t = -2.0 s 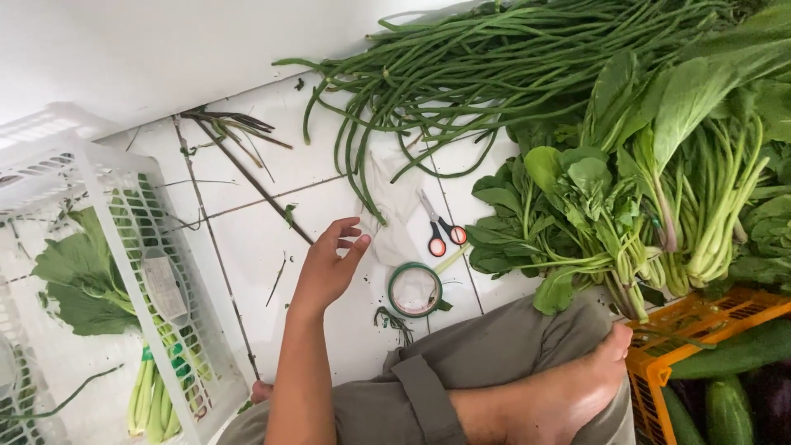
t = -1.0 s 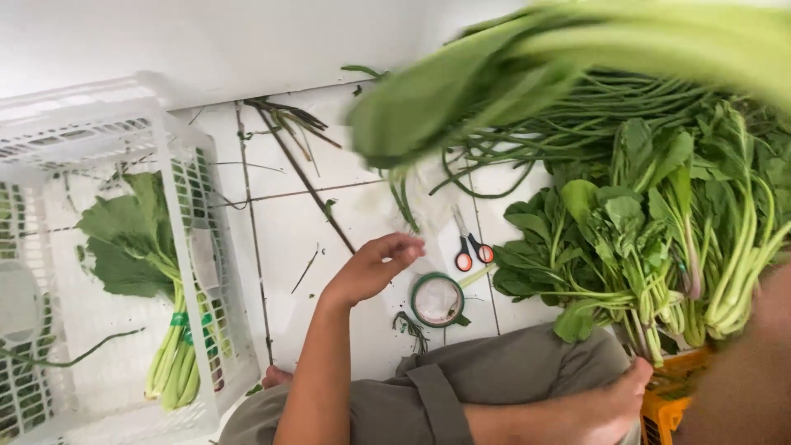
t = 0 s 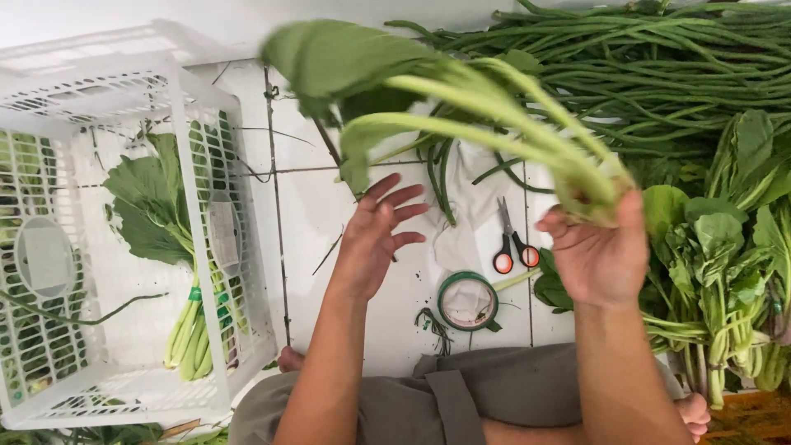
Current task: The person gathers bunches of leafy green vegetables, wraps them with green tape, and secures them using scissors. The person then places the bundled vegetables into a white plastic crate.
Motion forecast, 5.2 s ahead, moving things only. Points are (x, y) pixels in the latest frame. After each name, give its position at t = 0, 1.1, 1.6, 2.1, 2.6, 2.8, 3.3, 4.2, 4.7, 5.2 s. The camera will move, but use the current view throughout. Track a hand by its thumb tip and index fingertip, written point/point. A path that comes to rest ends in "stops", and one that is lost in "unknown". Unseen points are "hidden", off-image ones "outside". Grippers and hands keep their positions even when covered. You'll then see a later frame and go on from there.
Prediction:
leafy green bunch with pale stems: (426, 99) (299, 194) (322, 204) (330, 202) stops
green tape roll: (467, 302) (474, 298) (476, 248) (451, 223) (458, 224) (448, 227) (452, 230) (453, 236) (460, 231) (423, 247)
left hand: (384, 211)/(399, 176) (363, 191)/(378, 196) (406, 219)/(423, 250) (421, 214)/(430, 210) (419, 210)/(427, 198) (458, 250)/(428, 184) (472, 270)/(436, 190) (452, 247)/(440, 211) (445, 240)/(435, 220) (695, 403)/(697, 427)
right hand: (634, 195)/(596, 185) (485, 283)/(485, 270) (501, 254)/(509, 230) (472, 274)/(464, 246) (462, 269)/(453, 249) (454, 273)/(450, 265) (467, 263)/(451, 239) (466, 264)/(445, 252) (468, 256)/(448, 243) (420, 278)/(409, 263)

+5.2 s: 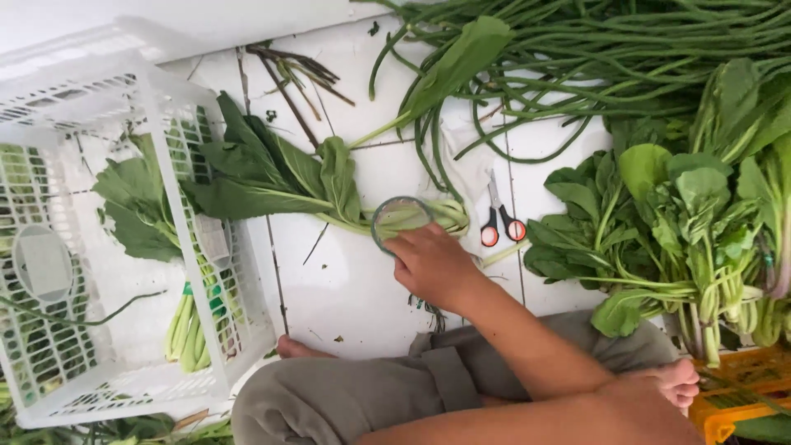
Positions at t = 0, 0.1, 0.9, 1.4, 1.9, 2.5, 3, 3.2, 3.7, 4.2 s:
green tape roll: (402, 226) (402, 229) (433, 202) (437, 192) (436, 193) (454, 207) (460, 223) (461, 225) (452, 208) (447, 206)
left hand: (692, 366)/(695, 389) (697, 375)/(691, 392) (434, 224)/(409, 193) (419, 210)/(417, 210) (411, 206)/(407, 211) (408, 218)/(404, 223) (415, 235)/(412, 239) (415, 229)/(417, 232) (425, 209)/(421, 202) (418, 204)/(415, 206)
right hand: (402, 258)/(390, 243) (401, 262)/(391, 252) (439, 230)/(422, 217) (439, 224)/(422, 206) (433, 226)/(419, 208) (458, 224)/(456, 227) (449, 228)/(439, 223) (446, 224)/(443, 226) (443, 206)/(444, 206) (435, 205)/(437, 204)

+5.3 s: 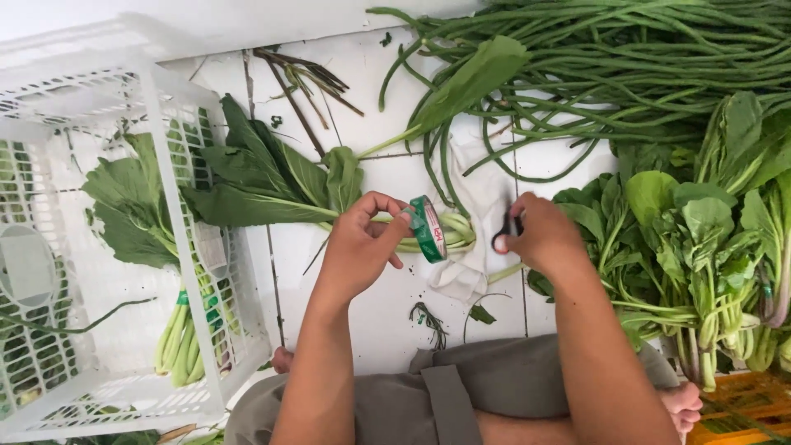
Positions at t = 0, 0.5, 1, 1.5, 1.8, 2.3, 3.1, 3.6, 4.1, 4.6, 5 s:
green tape roll: (428, 229) (422, 239) (433, 243) (427, 230) (427, 233) (424, 238) (420, 256) (390, 320) stops
black and orange scissors: (508, 222) (521, 226) (488, 249) (486, 239) (476, 250) (467, 251) (479, 291) (521, 228) (505, 236) stops
piece of green tape: hidden hidden hidden hidden hidden hidden hidden (417, 227) (440, 234) (445, 236) (454, 236)
left hand: (406, 217)/(403, 220) (407, 226)/(403, 230) (415, 243)/(415, 247) (422, 243)/(419, 242) (420, 243)/(418, 243) (416, 240)/(416, 243) (417, 235)/(412, 238) (412, 233)/(416, 232) (432, 228)/(452, 238) (441, 235)/(451, 241) (439, 261)/(423, 210)
right hand: (508, 245)/(514, 219) (527, 251)/(524, 218) (499, 288)/(490, 244) (497, 272)/(485, 229) (494, 279)/(472, 241) (492, 277)/(465, 249) (495, 299)/(469, 289) (528, 254)/(537, 252) (464, 249)/(462, 229) (460, 244)/(463, 238) (469, 245)/(471, 242)

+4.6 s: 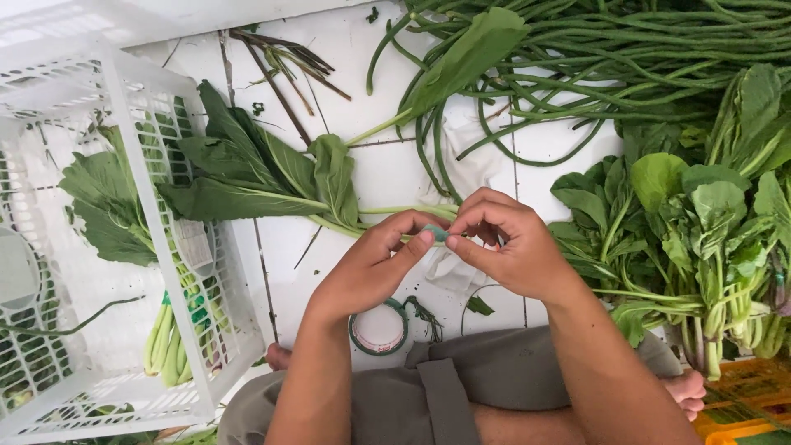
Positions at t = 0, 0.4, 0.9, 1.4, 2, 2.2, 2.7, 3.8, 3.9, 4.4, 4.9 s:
leafy green bunch with pale stems: (307, 189) (307, 189) (314, 192) (249, 275) (410, 289) (407, 289) (402, 291) (274, 231) (291, 228) (307, 236) (320, 237)
green tape roll: (378, 325) (378, 325) (378, 325) (378, 325) (378, 325) (378, 325) (378, 325) (378, 325) (378, 325) (378, 325) (384, 303)
piece of green tape: (435, 234) (444, 234) (483, 191) (542, 161) (496, 192) (474, 201) (461, 217) (463, 213) (459, 214) (417, 239) (416, 238)
left hand: (429, 234)/(441, 239) (429, 259)/(412, 205) (391, 247)/(386, 217) (274, 290)/(256, 205) (381, 187)/(413, 173) (389, 190)/(419, 178) (430, 230)/(438, 199) (317, 211)/(302, 156) (335, 206)/(327, 156) (360, 204)/(347, 162) (371, 202)/(340, 157)
right hand: (451, 242)/(453, 235) (460, 242)/(462, 239) (490, 201)/(495, 200) (551, 178)/(558, 175) (498, 202)/(512, 201) (481, 209)/(493, 209) (475, 214)/(476, 233) (476, 229)/(468, 219) (468, 227)/(462, 217) (428, 259)/(425, 250) (396, 286)/(395, 273)

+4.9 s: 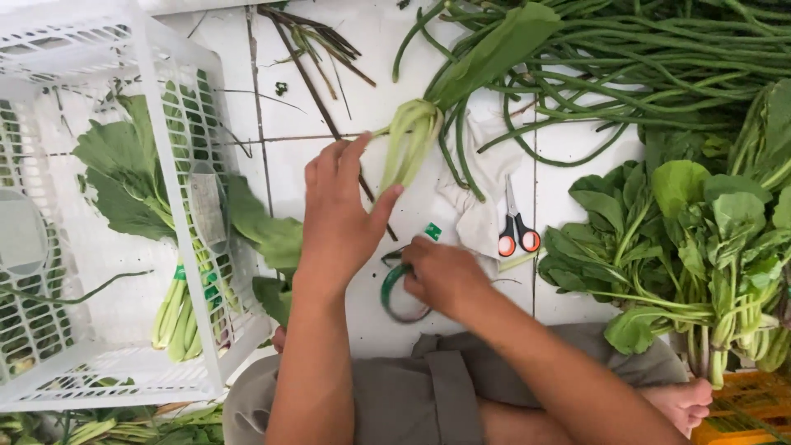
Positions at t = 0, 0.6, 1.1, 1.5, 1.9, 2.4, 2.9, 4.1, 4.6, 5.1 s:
leafy green bunch with pale stems: (346, 222) (383, 223) stops
green tape roll: (407, 293) (455, 235) (458, 247) (459, 251) (467, 266) (469, 274) (468, 258) (456, 211) (444, 235) (447, 250)
left hand: (396, 191)/(367, 143) (443, 279)/(446, 206) (441, 258)/(449, 224) (442, 270)/(451, 252) (447, 272)/(455, 256) (441, 273)/(450, 267) (433, 262)/(449, 242) (423, 220)/(419, 223) (415, 222)/(409, 227) (407, 213)/(411, 221)
right hand: (410, 278)/(409, 265) (461, 216)/(460, 212) (459, 225)/(458, 224) (459, 236)/(459, 231) (462, 239)/(459, 242) (458, 242)/(462, 247) (463, 234)/(454, 237) (449, 246)/(444, 232) (458, 270)/(440, 253) (465, 280)/(441, 251)

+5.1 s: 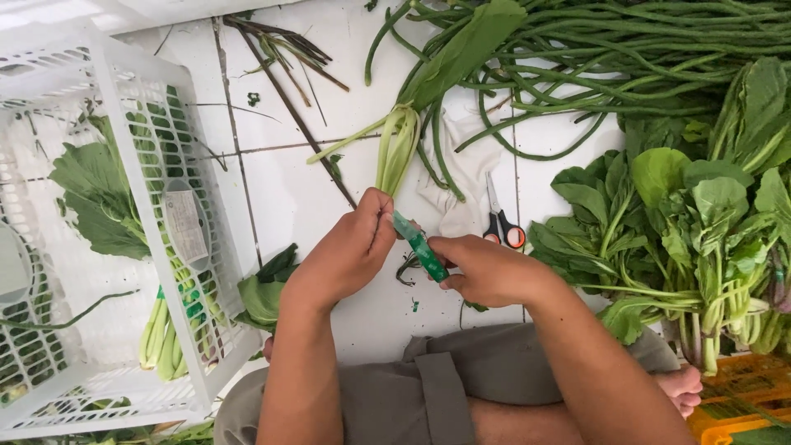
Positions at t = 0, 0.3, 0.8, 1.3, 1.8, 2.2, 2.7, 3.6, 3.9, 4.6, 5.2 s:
black and orange scissors: (498, 218) (498, 218) (494, 217) (526, 198) (481, 255) (467, 254) (460, 254) (461, 260) (498, 245) (500, 222) (500, 222)
piece of green tape: hidden hidden hidden hidden hidden hidden hidden (419, 215) (409, 202) (432, 216) (488, 186)
left hand: (384, 216)/(389, 223) (382, 214)/(388, 220) (387, 214)/(392, 219) (391, 218)/(394, 222) (406, 228)/(407, 229) (409, 226)/(413, 230) (405, 216)/(409, 222) (393, 209)/(400, 216) (389, 203)/(400, 201) (412, 214)/(440, 215) (394, 197)/(365, 176)
right hand: (449, 279)/(425, 251) (439, 285)/(419, 255) (495, 242)/(504, 222) (527, 222)/(537, 190) (502, 288)/(482, 249) (488, 279)/(468, 249) (484, 272)/(460, 252) (483, 276)/(461, 262) (507, 274)/(499, 242) (456, 229)/(447, 202) (476, 195)/(473, 193)

